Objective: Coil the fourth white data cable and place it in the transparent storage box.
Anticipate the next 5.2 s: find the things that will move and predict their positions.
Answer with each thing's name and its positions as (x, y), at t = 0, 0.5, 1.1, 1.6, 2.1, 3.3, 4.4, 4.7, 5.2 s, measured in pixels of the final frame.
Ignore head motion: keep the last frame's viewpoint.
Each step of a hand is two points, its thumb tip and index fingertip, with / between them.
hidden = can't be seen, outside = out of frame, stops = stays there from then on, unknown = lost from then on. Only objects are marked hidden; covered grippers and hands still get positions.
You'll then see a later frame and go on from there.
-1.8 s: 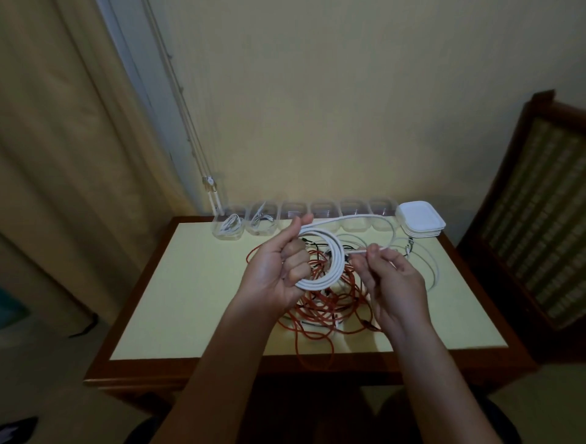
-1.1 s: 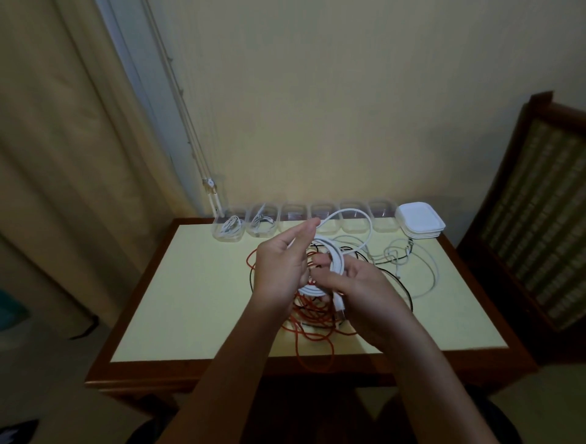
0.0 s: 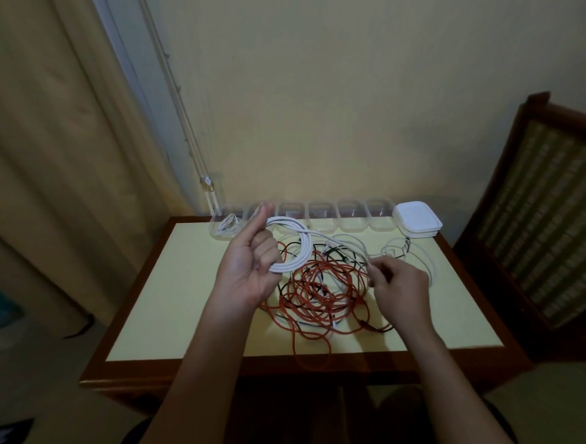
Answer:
white data cable: (291, 244) (309, 247) (305, 249) (313, 267) (289, 240) (309, 243) (304, 253) (297, 248) (317, 247)
left hand: (267, 212)/(274, 208) (284, 218)/(291, 216) (281, 220)/(292, 221) (300, 231)/(312, 237) (260, 207)/(278, 209) (290, 215)/(306, 235) (280, 214)/(295, 221) (273, 210)/(285, 214) (290, 214)/(300, 219)
right hand: (370, 267)/(366, 267) (332, 261)/(325, 258) (307, 256)/(292, 253) (323, 267)/(314, 272) (382, 252)/(375, 261) (324, 257)/(315, 249) (333, 269)/(324, 274) (353, 266)/(347, 276) (343, 268)/(337, 260)

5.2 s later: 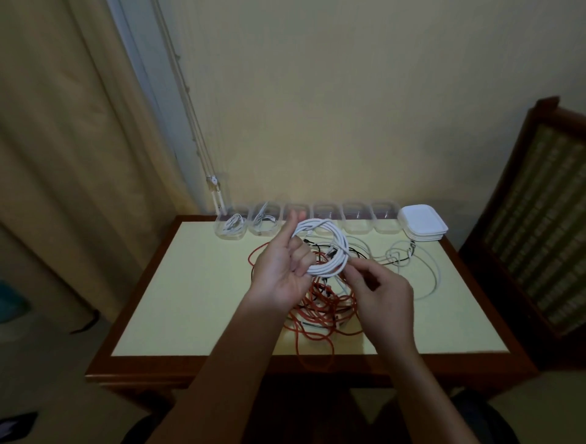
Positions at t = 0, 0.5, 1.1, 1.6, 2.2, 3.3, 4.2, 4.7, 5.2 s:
white data cable: (323, 247) (328, 251) (342, 269) (335, 265) (331, 266) (331, 270) (328, 283) (318, 263) (301, 224)
left hand: (297, 214)/(306, 219) (309, 222)/(314, 222) (331, 238)/(346, 244) (334, 235)/(340, 236) (313, 237)/(325, 239) (313, 251)/(326, 259) (265, 260)/(273, 285) (241, 286)/(237, 277) (241, 260)/(237, 251)
right hand: (348, 269)/(342, 261) (333, 262)/(329, 257) (335, 260)/(325, 262) (318, 284)/(310, 288) (335, 287)/(332, 280) (352, 276)/(345, 268) (344, 288)/(342, 277) (329, 264)/(329, 253) (307, 215)/(303, 212)

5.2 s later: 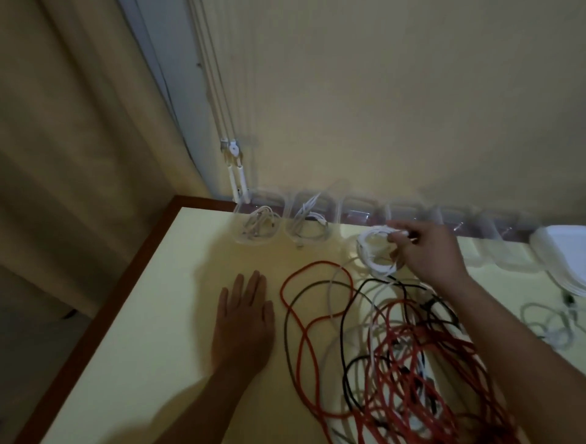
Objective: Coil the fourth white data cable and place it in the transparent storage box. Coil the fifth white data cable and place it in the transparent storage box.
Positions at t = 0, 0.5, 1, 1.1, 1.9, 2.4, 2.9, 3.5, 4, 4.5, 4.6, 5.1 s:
white data cable: (380, 248) (308, 199) (306, 218) (305, 219) (310, 226) stops
white data cable: hidden (371, 335) (371, 335) (371, 335) (371, 335) (371, 335) (371, 335) (386, 314) outside outside outside hidden
left hand: (270, 302)/(262, 274) (269, 295)/(262, 265) (269, 295)/(261, 267) (269, 295)/(261, 267) (277, 302)/(258, 277) (345, 404)/(303, 341) (300, 392)/(306, 364) (386, 323)/(387, 336) outside unknown
right hand: (395, 234)/(386, 226) (322, 191)/(322, 184) (303, 217)/(313, 213) (304, 220)/(313, 214) (349, 284)/(354, 260) outside/(481, 400) outside/(498, 408) outside/(494, 408) (509, 432)/(517, 391) (561, 320)/(580, 360) (542, 348)/(543, 364) unknown

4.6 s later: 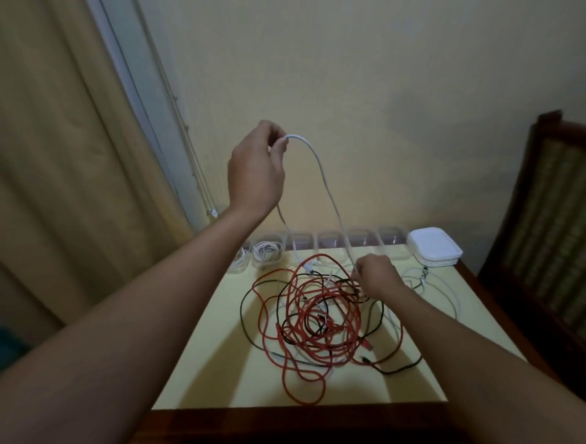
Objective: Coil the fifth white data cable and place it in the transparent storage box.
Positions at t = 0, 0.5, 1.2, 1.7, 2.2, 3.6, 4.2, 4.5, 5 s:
white data cable: (320, 167) (353, 110) (345, 221) (384, 285) (374, 323) (355, 349) (319, 338) (256, 305) (336, 402)
left hand: (282, 137)/(282, 142) (271, 183)/(269, 185) (344, 214)/(347, 226) (286, 289)/(297, 280) (256, 341)/(278, 314) (326, 336)/(356, 333) (272, 308)/(286, 301) (198, 300)/(204, 290) (291, 332)/(279, 293)
right hand: (355, 272)/(358, 280) (376, 139)/(382, 151) (347, 227)/(335, 217) (450, 297)/(450, 319) (482, 370)/(481, 382) (377, 363)/(359, 388) (386, 352)/(382, 374) (442, 343)/(450, 351) (387, 388)/(389, 413)

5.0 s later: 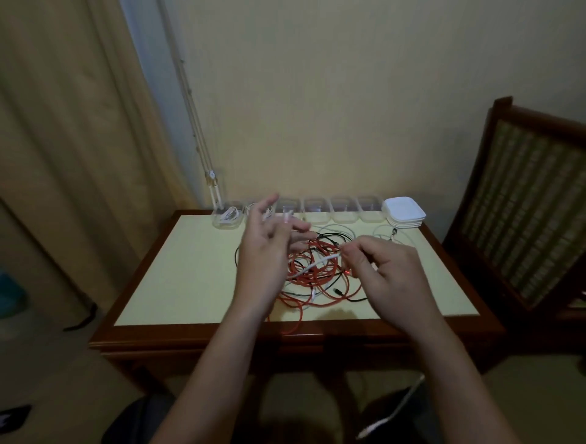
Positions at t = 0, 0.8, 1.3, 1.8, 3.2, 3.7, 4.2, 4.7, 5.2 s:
white data cable: (313, 265) (343, 268) (343, 268) (270, 235) (326, 277) (319, 272) (339, 280) (333, 279) (304, 267)
left hand: (286, 214)/(277, 193) (333, 224)/(359, 224) (327, 231)/(350, 229) (234, 215)/(249, 198) (313, 242)/(332, 242) (301, 238)/(318, 234) (321, 255)/(336, 249) (324, 250)/(338, 248) (290, 237)/(303, 232)
right hand: (346, 244)/(347, 265) (363, 219)/(334, 233) (356, 222)/(328, 232) (375, 256)/(382, 272) (348, 258)/(346, 263) (355, 294)/(351, 283) (373, 277)/(370, 272) (342, 274)/(325, 284) (372, 281)/(366, 274)

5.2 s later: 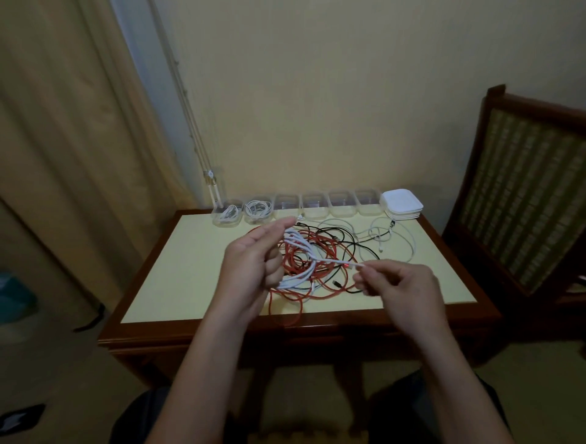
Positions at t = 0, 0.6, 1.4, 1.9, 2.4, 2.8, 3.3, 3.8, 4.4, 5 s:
white data cable: (298, 258) (315, 256) (313, 253) (330, 265) (315, 264) (320, 259) (334, 257) (333, 258) (326, 271) (338, 269)
left hand: (283, 230)/(296, 224) (298, 229)/(306, 216) (299, 221)/(304, 221) (311, 247)/(328, 237) (287, 226)/(306, 227) (293, 225)/(307, 225) (312, 229)/(319, 228) (317, 231)/(317, 229) (313, 242)/(318, 240) (319, 258)/(323, 273)
right hand: (364, 270)/(359, 263) (365, 265)/(363, 246) (320, 269)/(305, 256) (352, 248)/(328, 251) (336, 285)/(330, 284) (369, 276)/(362, 270) (354, 272)/(350, 258) (347, 268)/(332, 256) (335, 291)/(330, 275) (356, 272)/(356, 255)

